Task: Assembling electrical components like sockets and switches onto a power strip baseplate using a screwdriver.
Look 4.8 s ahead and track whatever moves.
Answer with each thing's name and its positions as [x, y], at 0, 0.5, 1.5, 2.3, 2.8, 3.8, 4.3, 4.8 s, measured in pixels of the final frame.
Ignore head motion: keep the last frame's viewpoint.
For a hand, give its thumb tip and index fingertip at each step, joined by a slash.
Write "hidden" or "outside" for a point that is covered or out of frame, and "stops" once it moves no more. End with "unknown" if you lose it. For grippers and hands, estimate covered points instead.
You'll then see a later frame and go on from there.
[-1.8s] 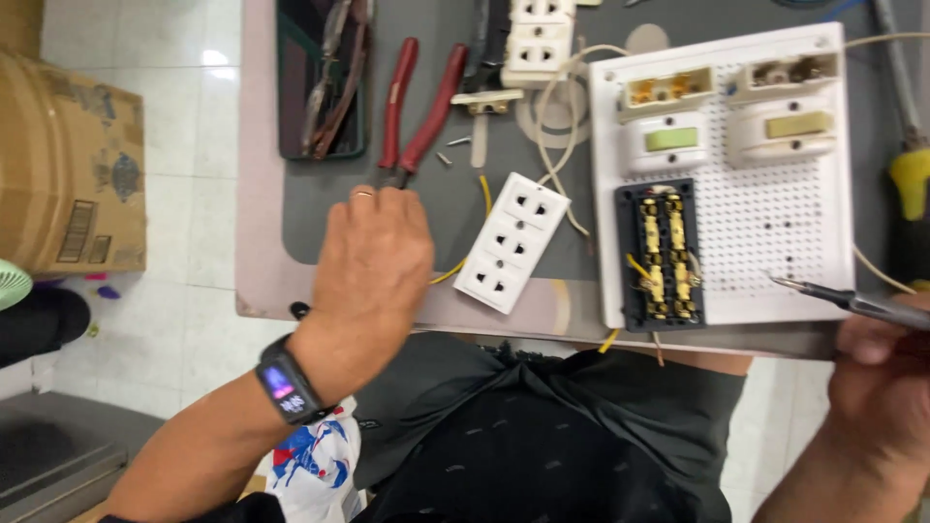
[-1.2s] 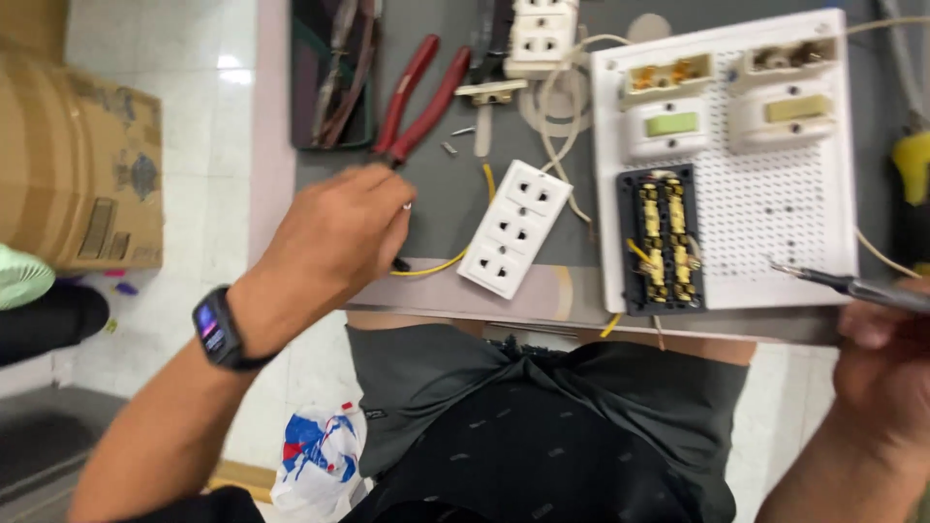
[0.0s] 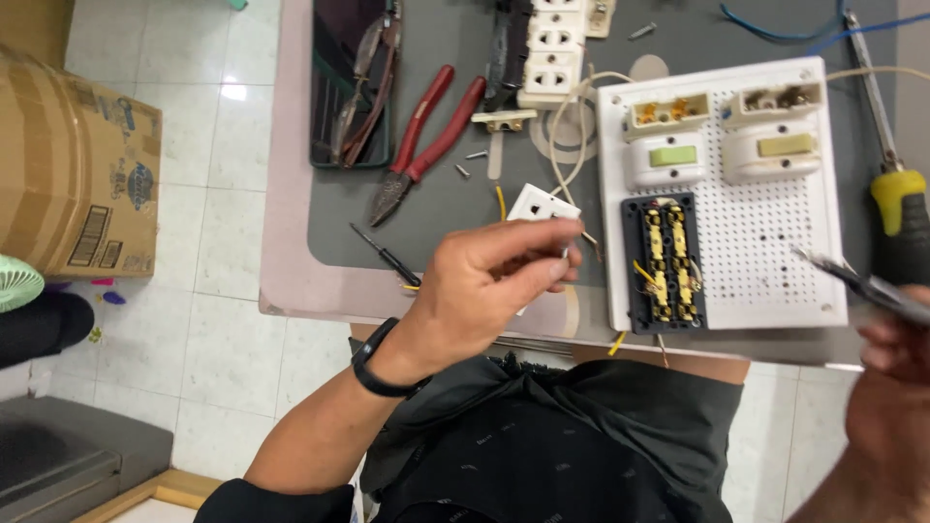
black and grey screwdriver with blue cap: [883, 295] [874, 299] [804, 369] [708, 400] [690, 390] [854, 292] [842, 273] [846, 299]
small silver screw: [564, 254] [537, 255] [478, 258] [572, 342] [521, 289] [446, 212] [420, 218] [420, 218]
left hand: [557, 267]/[571, 228] [431, 168]/[442, 152] [491, 257]/[508, 250] [558, 334]/[561, 329] [522, 336]/[533, 313] [428, 219]/[443, 200] [351, 204]/[353, 169] [429, 191]/[442, 200]
right hand: [927, 326]/[907, 304] [921, 348]/[889, 333] [864, 388]/[822, 385] [725, 421]/[742, 390] [726, 394]/[762, 363] [916, 303]/outside [893, 306]/[855, 306] [901, 303]/outside

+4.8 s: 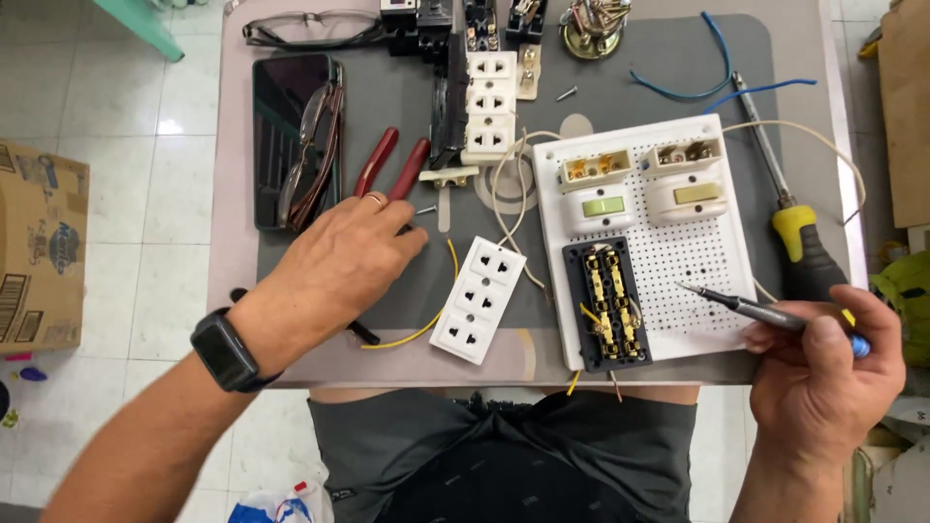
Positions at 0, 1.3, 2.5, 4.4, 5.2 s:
black and grey screwdriver with blue cap: [770, 315] [777, 305] [781, 289] [765, 289] [773, 322]
small silver screw: [567, 93] hidden [387, 263] [351, 254] hidden
left hand: [386, 243]/[399, 251] [368, 189]/[366, 212] [377, 286]/[388, 238] [338, 247]/[347, 233] [576, 239]/[587, 227]
right hand: [813, 317]/[833, 293] [829, 330]/[786, 316] [821, 313]/[793, 314] [808, 316]/[786, 300] [823, 326]/[833, 296]

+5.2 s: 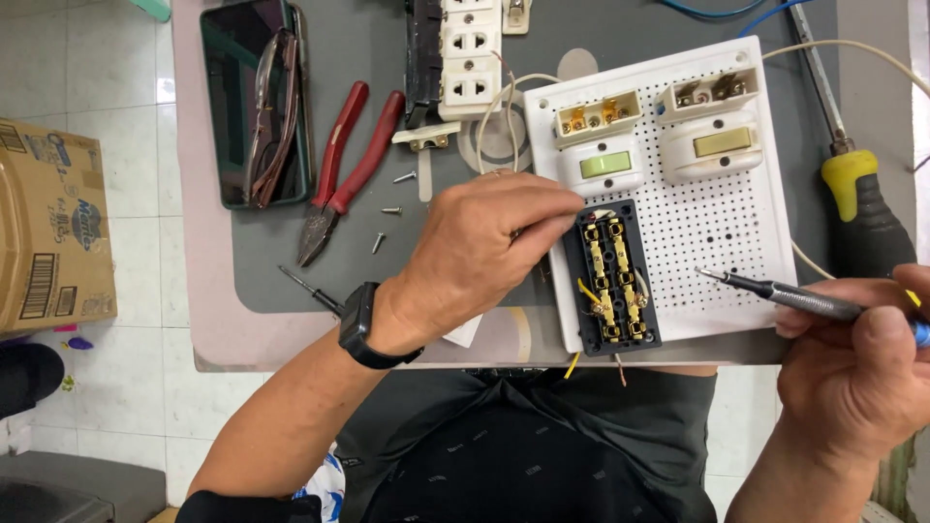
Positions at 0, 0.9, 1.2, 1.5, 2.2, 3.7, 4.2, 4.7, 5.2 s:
black and grey screwdriver with blue cap: [814, 302] [765, 271] [710, 249] [687, 242] [614, 216] [628, 204] [638, 211] [615, 214] [638, 196]
left hand: [569, 216]/[583, 202] [555, 224]/[580, 191] [558, 224]/[581, 202] [563, 226]/[580, 211] [558, 229]/[541, 234] [596, 370]/[560, 223] [597, 368]/[559, 212] [591, 368]/[559, 210] [590, 363]/[558, 212]
right hand: [878, 310]/[894, 271] [808, 283]/[878, 228] [726, 255]/[780, 188] [683, 244]/[717, 180] [575, 219]/[570, 171] [608, 177]/[609, 152] [593, 191]/[642, 208] [569, 224]/[574, 157] [616, 184]/[629, 157]

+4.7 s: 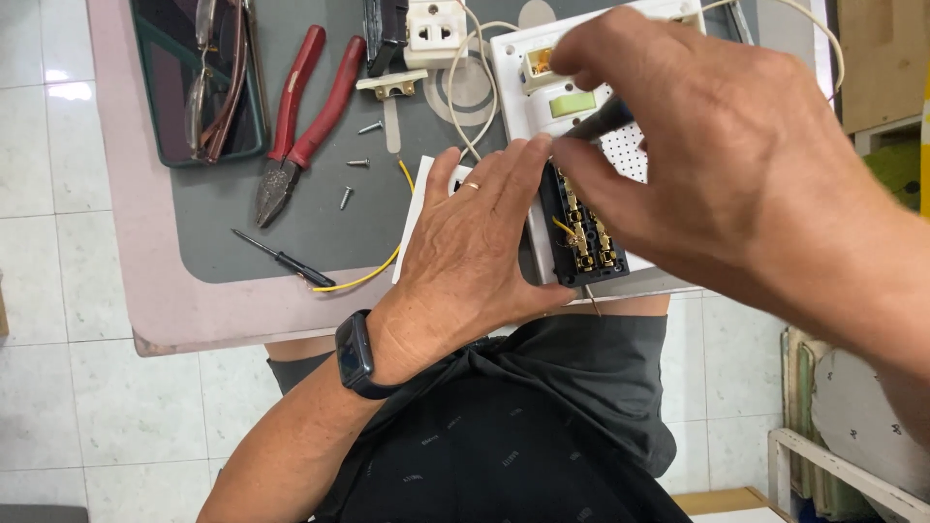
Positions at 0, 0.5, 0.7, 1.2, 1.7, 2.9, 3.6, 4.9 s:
black and grey screwdriver with blue cap: [607, 118] [622, 108] [623, 115] [632, 142] [769, 157] [782, 232] [648, 202] [656, 176]
left hand: [570, 302]/[543, 136] [569, 297]/[543, 137] [572, 303]/[544, 138] [573, 272]/[548, 151] [549, 164]/[547, 163] [520, 153]/[518, 167] [526, 177]/[521, 174] [535, 200]/[529, 189]
right hand: [563, 134]/[569, 63] [600, 99]/[614, 68] [599, 138]/[604, 44] [630, 145]/[603, 92] [798, 169]/[783, 177] [761, 292]/[740, 272] [554, 289]/[628, 215] [582, 259]/[647, 202]

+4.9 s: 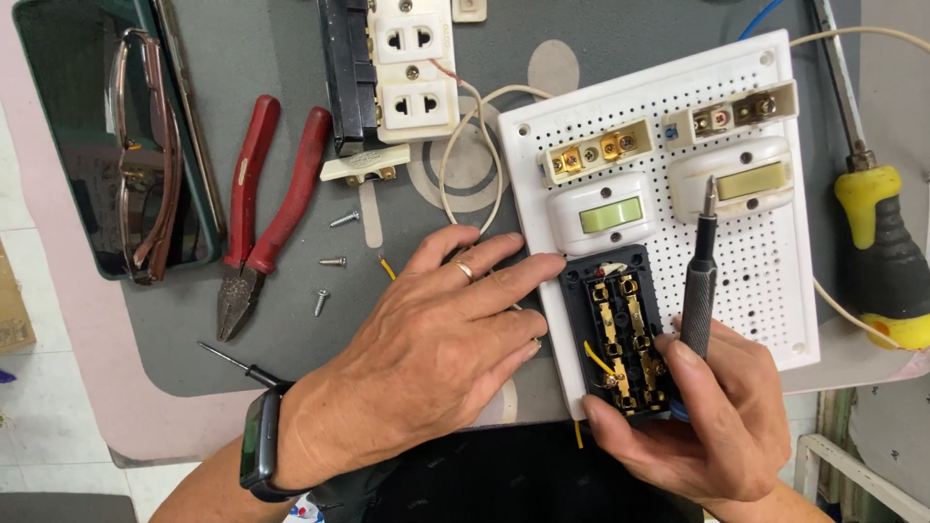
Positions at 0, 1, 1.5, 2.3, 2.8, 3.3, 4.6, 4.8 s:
black and grey screwdriver with blue cap: [697, 305] [693, 302] [743, 312] [696, 361] [660, 351] hidden [599, 330] [593, 316]
black socket base with brass contacts: [618, 334] [626, 342] [621, 340] [616, 339] [612, 347] stops
left hand: [537, 338]/[529, 329] [575, 290]/[567, 299] [575, 297]/[586, 280] [567, 306]/[580, 291] [557, 306]/[567, 298] [546, 300]/[541, 317] [591, 449]/[534, 289] [631, 491]/[544, 315]
right hand: [596, 393]/[684, 349] [601, 395]/[676, 347] [639, 417]/[728, 357] [745, 331]/[783, 363] [581, 326]/[731, 378] [513, 313]/[659, 345] [596, 308]/[688, 259] [578, 273]/[720, 258]

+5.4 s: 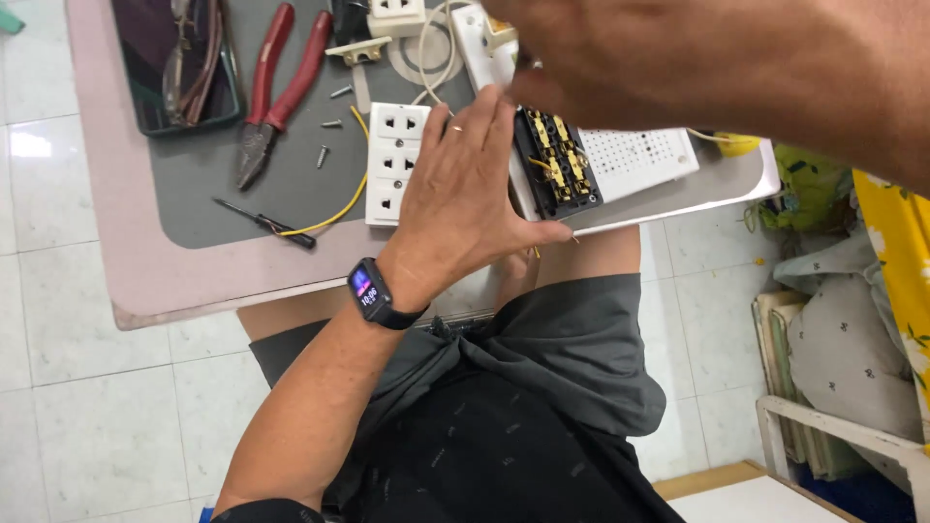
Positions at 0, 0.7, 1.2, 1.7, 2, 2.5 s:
black socket base with brass contacts: [554, 157] [554, 157] [530, 143] [517, 137] [528, 142] [539, 146]
left hand: [568, 240]/[506, 100] [563, 239]/[500, 105] [532, 202]/[533, 137] [523, 176]/[534, 148] [540, 196]/[541, 153] [546, 193]/[557, 163]
right hand: [576, 68]/[600, 31] [572, 45]/[602, 42] [564, 69]/[550, 71] [575, 83]/[565, 73] [527, 84]/[561, 67] [542, 62]/[569, 59]

